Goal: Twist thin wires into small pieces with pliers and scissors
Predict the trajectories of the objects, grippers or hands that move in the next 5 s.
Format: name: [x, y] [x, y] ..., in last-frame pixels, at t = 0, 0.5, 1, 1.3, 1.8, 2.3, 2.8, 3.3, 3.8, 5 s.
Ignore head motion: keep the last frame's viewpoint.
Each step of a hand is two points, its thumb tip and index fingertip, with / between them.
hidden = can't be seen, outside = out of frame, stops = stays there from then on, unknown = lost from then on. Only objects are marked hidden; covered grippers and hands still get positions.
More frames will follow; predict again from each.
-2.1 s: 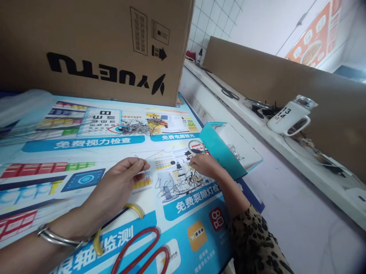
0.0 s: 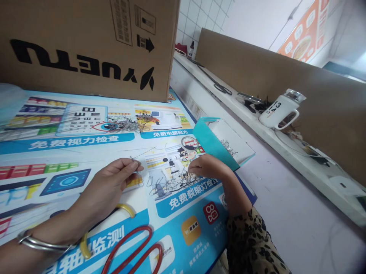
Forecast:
right hand: [192, 169]/[193, 174] [189, 182]/[191, 176] [192, 178]/[193, 179] [184, 179]/[192, 178] [191, 180]/[191, 181] [186, 170]/[188, 169] [185, 165]/[186, 167] [186, 168]/[191, 172] [187, 167]/[182, 166] [152, 168]/[152, 167]

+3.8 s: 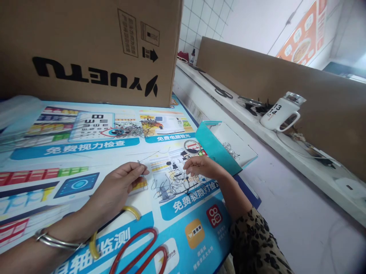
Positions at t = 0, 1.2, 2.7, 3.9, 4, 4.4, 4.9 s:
thin wire with small metal pieces: [143, 164] [147, 168] [146, 171] [148, 175] stops
left hand: [145, 167]/[146, 170] [146, 168]/[149, 173] [144, 168]/[145, 172] [147, 170]/[145, 176] [146, 169]/[144, 173] [149, 172]/[152, 174] [151, 174]/[153, 176]
right hand: [190, 170]/[185, 169] [157, 171]/[157, 171] [155, 181]/[160, 187] [150, 187]/[154, 191] [150, 187]/[155, 190] [153, 182]/[152, 199] [152, 182]/[150, 198]

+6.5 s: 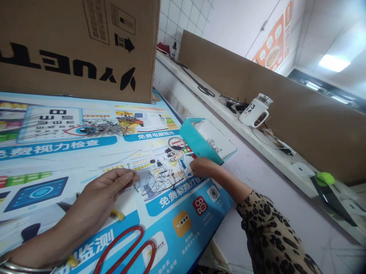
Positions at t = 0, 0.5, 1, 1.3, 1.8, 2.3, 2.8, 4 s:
thin wire with small metal pieces: [133, 175] [133, 176] [135, 177] [135, 177] [133, 176] [135, 175] [135, 175] [117, 166]
left hand: [133, 174]/[134, 175] [133, 174]/[136, 174] [134, 174]/[136, 174] [133, 174]/[135, 175] [135, 174]/[136, 174] [135, 174]/[137, 175] [135, 175]/[136, 175] [118, 162]/[117, 169]
right hand: [196, 173]/[195, 171] [197, 173]/[197, 169] [197, 175]/[197, 174] [196, 176]/[194, 174] [187, 171]/[186, 171] [195, 178]/[194, 176] [195, 177]/[194, 177] [131, 184]/[136, 184]

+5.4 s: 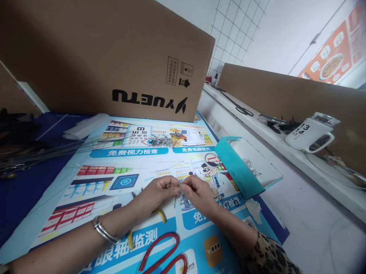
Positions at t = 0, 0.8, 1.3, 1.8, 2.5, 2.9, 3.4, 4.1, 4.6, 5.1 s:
thin wire with small metal pieces: [179, 186] [174, 192] [174, 212] [170, 199] [173, 180] [175, 184] stops
left hand: [182, 188]/[180, 192] [179, 184]/[178, 187] [175, 206]/[171, 210] [174, 193]/[172, 192] [173, 177]/[171, 178] [175, 183]/[174, 185] [177, 181]/[175, 183] [177, 183]/[176, 183] stops
right hand: [183, 185]/[184, 189] [173, 200]/[174, 211] [175, 227]/[164, 237] [168, 214]/[163, 222] [209, 190]/[211, 190] [208, 195]/[211, 199] [210, 186]/[212, 187] [208, 186]/[207, 186] [217, 172]/[213, 171] [221, 203]/[218, 204]

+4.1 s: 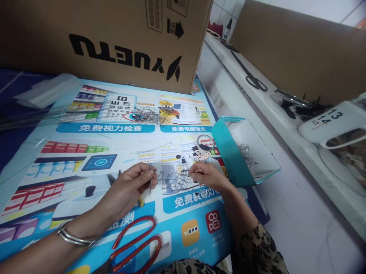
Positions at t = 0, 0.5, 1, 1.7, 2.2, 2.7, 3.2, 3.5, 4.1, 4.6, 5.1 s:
right hand: [193, 175]/[191, 175] [205, 160]/[202, 159] [205, 193]/[201, 193] [191, 168]/[188, 167] [190, 167]/[188, 166] [196, 167]/[192, 164] [195, 182]/[192, 179] [191, 182]/[191, 186] [198, 170]/[199, 174] [172, 162]/[175, 160] [169, 161]/[169, 161]

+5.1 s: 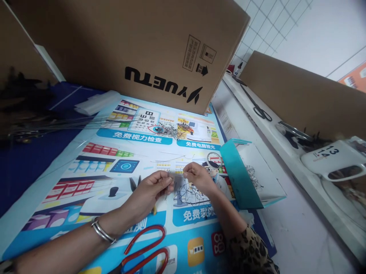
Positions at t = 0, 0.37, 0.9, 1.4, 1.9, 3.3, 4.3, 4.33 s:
thin wire with small metal pieces: [170, 178] [172, 180] [172, 180] [170, 178] [169, 176] [170, 185] [168, 187] [167, 187]
right hand: [184, 174]/[184, 173] [176, 181]/[178, 177] [174, 182]/[175, 178] [176, 184]/[175, 184] [177, 179]/[173, 189] [172, 192]/[165, 203] [170, 196]/[165, 203] [170, 195]/[165, 204]

